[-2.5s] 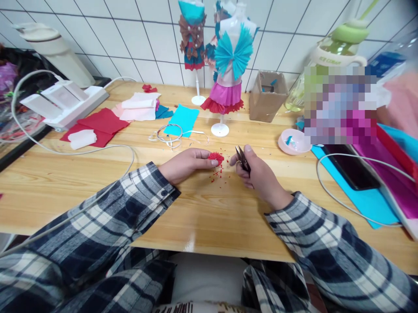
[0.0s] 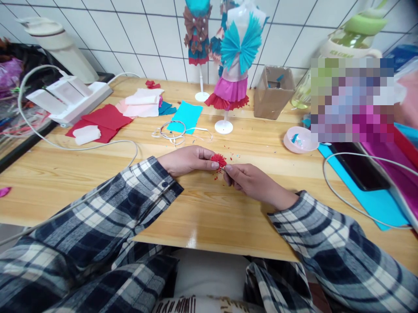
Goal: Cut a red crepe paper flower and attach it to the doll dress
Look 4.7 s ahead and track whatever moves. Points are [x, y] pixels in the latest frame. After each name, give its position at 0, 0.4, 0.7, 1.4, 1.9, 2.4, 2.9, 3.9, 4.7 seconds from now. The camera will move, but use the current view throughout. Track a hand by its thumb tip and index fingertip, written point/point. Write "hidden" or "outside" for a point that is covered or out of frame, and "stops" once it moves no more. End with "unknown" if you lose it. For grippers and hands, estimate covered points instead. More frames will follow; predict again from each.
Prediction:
red crepe paper flower: [219, 160] [218, 157] [218, 152] [220, 153] [218, 156] [219, 158] [219, 158] [219, 152] [219, 153]
left hand: [220, 168]/[225, 170] [220, 164]/[224, 166] [220, 157]/[222, 161] [222, 160]/[225, 160] [220, 162]/[224, 164] [220, 165]/[226, 168] [220, 165]/[226, 168] [221, 158]/[224, 161] [222, 159]/[223, 160]

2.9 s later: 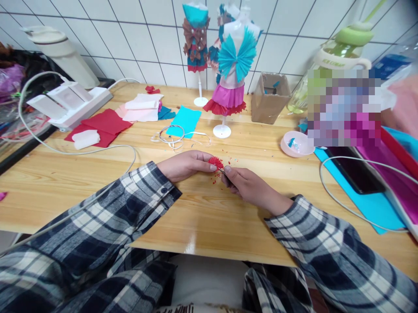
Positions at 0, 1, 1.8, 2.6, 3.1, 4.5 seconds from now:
left hand: [218, 170]/[224, 172] [219, 163]/[222, 165] [221, 164]/[221, 165] [221, 163]/[221, 163] [221, 163]/[221, 163] [219, 168]/[224, 168]

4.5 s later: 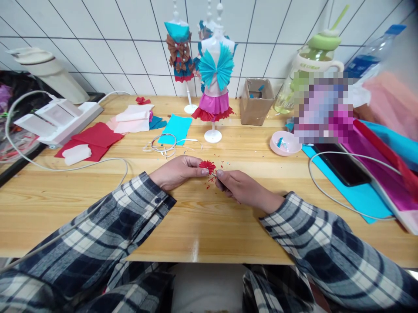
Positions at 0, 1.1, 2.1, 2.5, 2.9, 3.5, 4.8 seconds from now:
red crepe paper flower: [207, 166] [209, 171] [210, 171] [210, 173] [210, 171] [213, 175] [214, 174]
black thread snips: [221, 181] [230, 167] [233, 164] [232, 167] [232, 167] stops
left hand: [210, 173]/[215, 173] [212, 178]/[214, 178] [213, 177]/[217, 179] [214, 180]/[216, 183] [215, 178]/[217, 181] [216, 181]/[216, 185] [217, 178]/[216, 181]
right hand: [216, 170]/[224, 191] [217, 173]/[215, 175] [220, 171]/[219, 173] [218, 174]/[218, 175] [217, 174]/[217, 174] [221, 179]/[220, 178] [216, 179]/[220, 181]

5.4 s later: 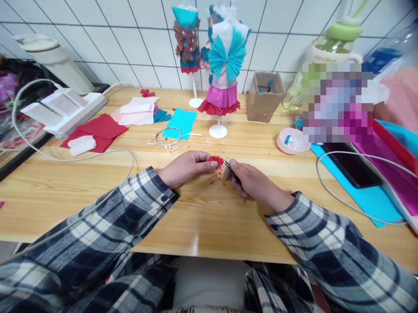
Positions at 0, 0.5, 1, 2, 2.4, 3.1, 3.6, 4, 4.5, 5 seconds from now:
black thread snips: [233, 172] [227, 177] stops
right hand: [230, 159]/[227, 179] [222, 163]/[224, 183] [221, 163]/[224, 182] [223, 164]/[225, 186] [221, 167]/[224, 188] [220, 168]/[228, 187] [222, 165]/[228, 186] [222, 164]/[227, 184] [222, 164]/[229, 183] [223, 164]/[227, 186]

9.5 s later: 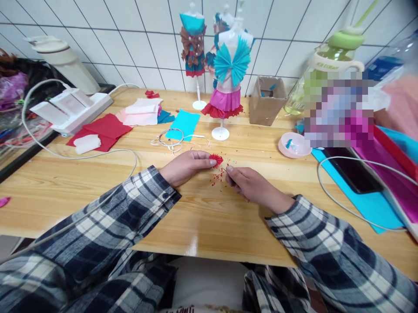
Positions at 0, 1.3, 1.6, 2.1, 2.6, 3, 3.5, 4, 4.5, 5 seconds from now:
red crepe paper flower: [216, 159] [218, 169] [217, 167] [217, 164] [217, 169] [224, 163] [219, 172] [219, 168] [220, 164] [220, 163]
black thread snips: [232, 178] [229, 181] [232, 180] [229, 178] [240, 166] [247, 161] [239, 167] [239, 166] [241, 164] [242, 162]
left hand: [217, 164]/[218, 165] [218, 173]/[220, 173] [217, 171]/[218, 171] [219, 168]/[217, 166] [221, 173]/[221, 174] [223, 171]/[228, 167] [222, 181]/[222, 182] [222, 177]/[222, 177] [225, 170]/[223, 172] [225, 167]/[222, 168]
right hand: [226, 166]/[232, 186] [222, 172]/[234, 190] [225, 170]/[236, 190] [224, 167]/[228, 187] [225, 171]/[225, 170] [232, 164]/[233, 167] [227, 172]/[227, 175] [224, 173]/[224, 172] [226, 171]/[226, 170] [225, 168]/[226, 169]

